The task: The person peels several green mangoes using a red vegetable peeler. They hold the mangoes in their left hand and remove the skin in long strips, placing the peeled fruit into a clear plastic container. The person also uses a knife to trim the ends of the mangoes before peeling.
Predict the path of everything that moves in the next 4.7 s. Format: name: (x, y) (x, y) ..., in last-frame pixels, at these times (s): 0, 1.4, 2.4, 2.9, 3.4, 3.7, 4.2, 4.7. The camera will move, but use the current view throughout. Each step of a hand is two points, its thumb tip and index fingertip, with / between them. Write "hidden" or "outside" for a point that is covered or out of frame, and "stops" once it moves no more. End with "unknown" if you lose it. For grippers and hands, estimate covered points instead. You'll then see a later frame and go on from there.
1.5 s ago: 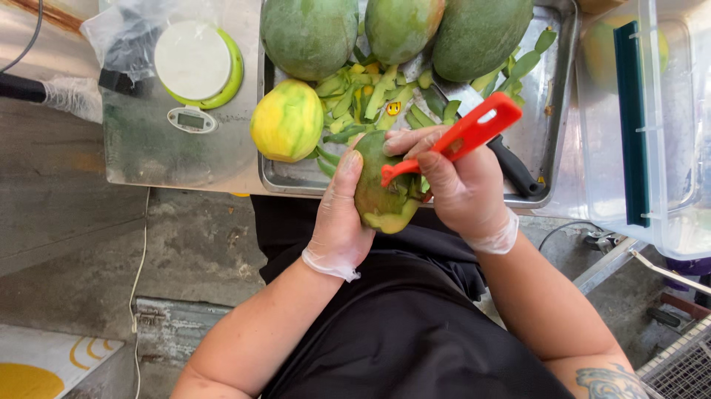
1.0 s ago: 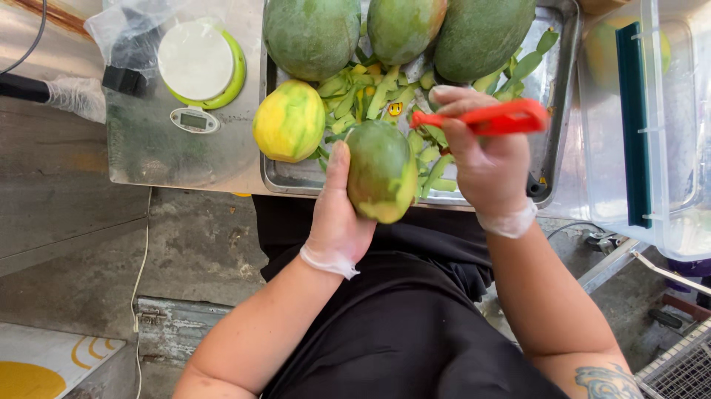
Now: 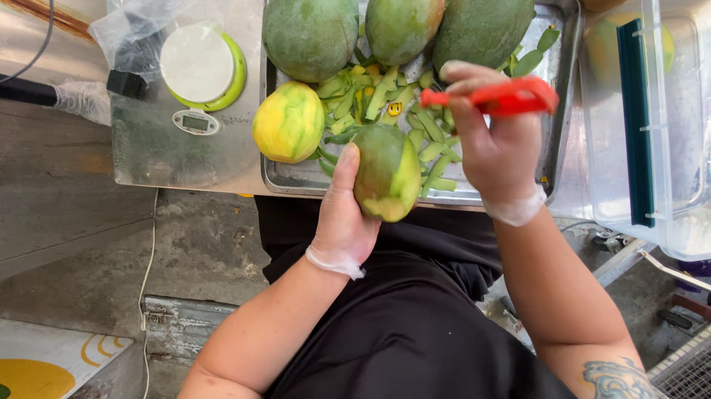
partly peeled green mango: (386, 172) (389, 195) (396, 212) (386, 248) (378, 209) (374, 189) (380, 176) (413, 223)
red vegetable peeler: (491, 99) (452, 123) (468, 155) (416, 106) (477, 123) (520, 161) (426, 206) (433, 110)
left hand: (351, 148)/(379, 136) (359, 171)/(385, 145) (357, 197)/(396, 163) (333, 263)/(388, 194) (328, 179)/(395, 166) (318, 173)/(382, 153) (355, 153)/(381, 136) (381, 207)/(406, 162)
right hand: (454, 95)/(454, 90) (422, 132)/(406, 135) (432, 162)/(421, 168) (399, 116)/(407, 116) (444, 130)/(451, 122) (489, 166)/(468, 163) (387, 208)/(398, 194) (409, 112)/(402, 116)

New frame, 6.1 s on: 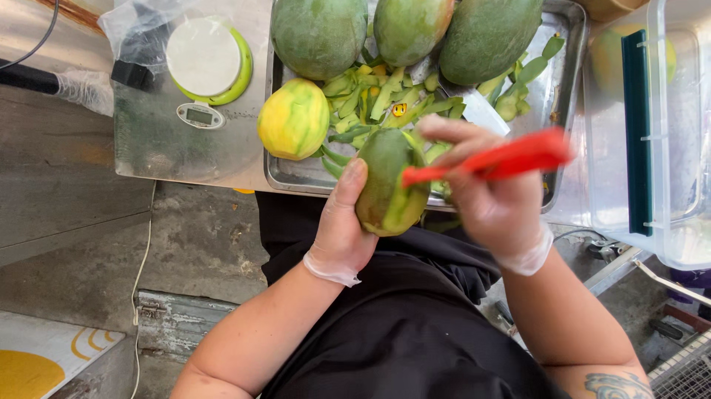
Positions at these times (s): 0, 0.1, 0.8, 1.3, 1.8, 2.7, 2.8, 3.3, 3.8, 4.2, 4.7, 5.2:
partly peeled green mango: (390, 182) (397, 189) (383, 196) (395, 182) (386, 187) (411, 233) (416, 229) (395, 202) (400, 226) (378, 200) (376, 186) (396, 204)
red vegetable peeler: (489, 162) (463, 184) (423, 66) (480, 127) (453, 213) (459, 117) (462, 92) (449, 184) (428, 112) (477, 105) (496, 110) (458, 154)
left hand: (358, 165)/(388, 143) (370, 168)/(397, 144) (337, 186)/(375, 155) (355, 169)/(392, 145) (357, 163)/(397, 152) (383, 219)/(409, 177) (385, 224)/(414, 180) (370, 183)/(397, 159) (380, 224)/(403, 186) (351, 207)/(374, 164) (348, 198)/(363, 160) (397, 231)/(384, 163)
right hand: (450, 169)/(447, 164) (419, 193)/(422, 179) (406, 75)/(412, 69) (467, 129)/(424, 130) (406, 217)/(410, 195) (430, 123)/(421, 127) (437, 96)/(425, 99) (413, 203)/(419, 189) (408, 119)/(392, 136) (449, 102)/(457, 99) (468, 111)/(458, 109) (433, 160)/(412, 154)

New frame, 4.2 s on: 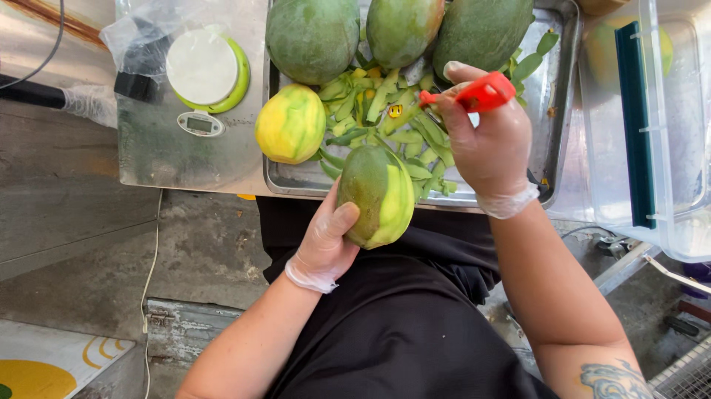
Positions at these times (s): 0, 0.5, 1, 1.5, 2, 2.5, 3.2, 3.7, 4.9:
partly peeled green mango: (375, 196) (374, 182) (394, 199) (423, 249) (393, 219) (401, 239) (368, 185) (364, 185) (385, 199)
red vegetable peeler: (472, 96) (492, 102) (455, 147) (423, 127) (483, 148) (441, 125) (486, 158) (454, 193) (499, 110)
left hand: (348, 203)/(371, 160) (345, 195)/(360, 157) (395, 226)/(381, 159) (424, 302)/(413, 193) (408, 266)/(378, 167) (413, 286)/(389, 193) (313, 171)/(380, 154) (316, 163)/(374, 150) (352, 175)/(385, 161)
right hand: (443, 95)/(452, 91) (464, 103)/(454, 102) (429, 154)/(409, 149) (403, 143)/(394, 149) (448, 163)/(437, 158) (425, 131)/(409, 141) (475, 171)/(438, 174) (425, 207)/(416, 194) (470, 108)/(455, 105)

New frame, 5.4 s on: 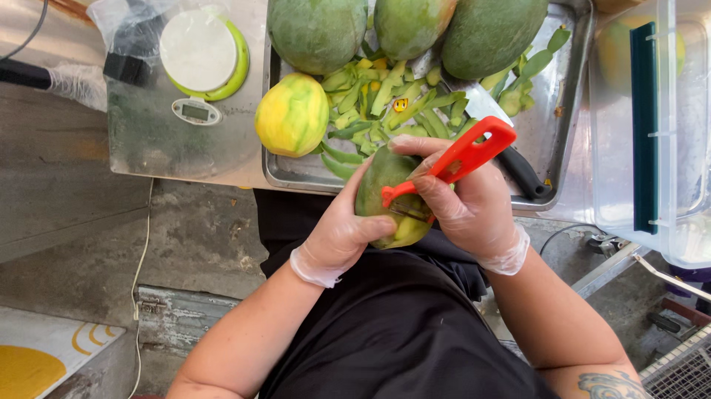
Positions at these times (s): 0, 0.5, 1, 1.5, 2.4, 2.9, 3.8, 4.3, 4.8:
partly peeled green mango: (393, 197) (415, 245) (384, 200) (424, 242) (372, 189) (395, 226) (382, 194) (383, 236) (377, 216)
red vegetable peeler: (450, 165) (407, 128) (447, 152) (418, 136) (493, 110) (452, 123) (470, 169) (428, 104) (459, 148)
left hand: (387, 223)/(393, 150) (397, 284)/(406, 184) (369, 226)/(379, 155) (403, 289)/(417, 190) (367, 207)/(363, 150) (392, 247)/(384, 174) (364, 210)/(369, 156) (372, 265)/(378, 191) (357, 233)/(376, 173)
right hand: (419, 180)/(420, 172) (390, 136)/(379, 140) (416, 173)/(412, 168) (397, 146)/(388, 146) (463, 113)/(444, 114) (423, 137)/(418, 134) (425, 181)/(426, 170) (409, 115)/(397, 121) (426, 172)/(417, 166)

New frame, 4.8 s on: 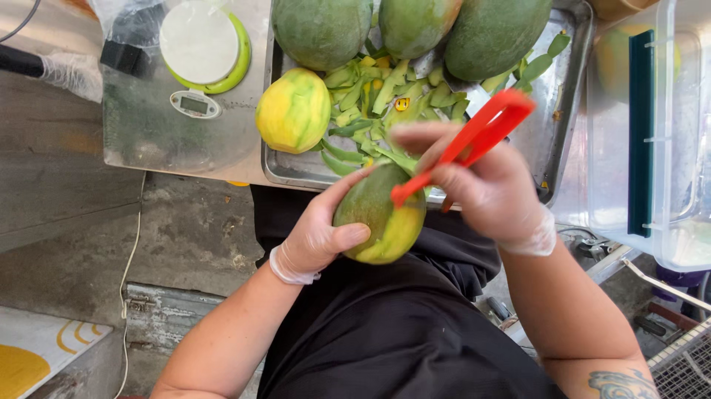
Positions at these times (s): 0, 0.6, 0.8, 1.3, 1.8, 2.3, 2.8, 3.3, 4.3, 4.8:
partly peeled green mango: (380, 214) (392, 240) (395, 236) (400, 242) (392, 235) (388, 224) (390, 198) (375, 174) (385, 172) (402, 206)
red vegetable peeler: (467, 146) (481, 114) (461, 165) (456, 105) (458, 170) (454, 116) (458, 114) (470, 115) (458, 167) (463, 109)
left hand: (362, 230)/(379, 171) (371, 260)/(397, 195) (370, 253)/(397, 192) (379, 276)/(403, 198) (394, 279)/(393, 190) (358, 237)/(380, 171) (344, 186)/(386, 149) (332, 160)/(372, 132) (361, 157)/(387, 132) (381, 194)/(399, 150)
right hand: (433, 170)/(423, 164) (456, 125)/(430, 123) (436, 188)/(424, 186) (439, 110)/(416, 123) (447, 183)/(428, 187) (437, 128)/(437, 125) (441, 127)/(449, 120) (454, 127)/(455, 119) (409, 191)/(417, 168) (434, 121)/(420, 123)

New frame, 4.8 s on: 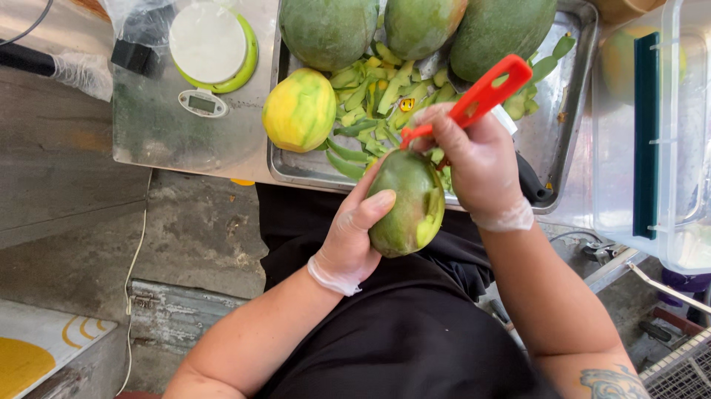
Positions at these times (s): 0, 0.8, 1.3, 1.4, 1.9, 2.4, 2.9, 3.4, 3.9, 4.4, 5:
partly peeled green mango: (404, 204) (397, 193) (395, 190) (395, 197) (418, 210) (401, 180) (394, 186) (412, 231) (405, 217) (402, 209) (411, 222)
red vegetable peeler: (467, 107) (444, 129) (504, 121) (456, 176) (468, 79) (454, 118) (482, 86) (410, 97) (443, 154) (455, 94) (447, 120)
left hand: (384, 191)/(403, 148) (368, 179)/(390, 148) (364, 170)/(394, 153) (369, 171)/(397, 152) (386, 190)/(414, 152) (378, 171)/(398, 132) (369, 172)/(388, 139) (389, 218)/(412, 174) (382, 180)/(413, 159) (374, 181)/(404, 160) (386, 189)/(415, 176)
right hand: (438, 119)/(424, 121) (421, 148)/(405, 146) (470, 131)/(453, 123) (417, 204)/(417, 187) (442, 76)/(432, 78) (422, 140)/(415, 141) (442, 102)/(437, 101) (391, 104)/(389, 105) (418, 173)/(418, 167) (440, 99)/(446, 90) (419, 145)/(415, 142)

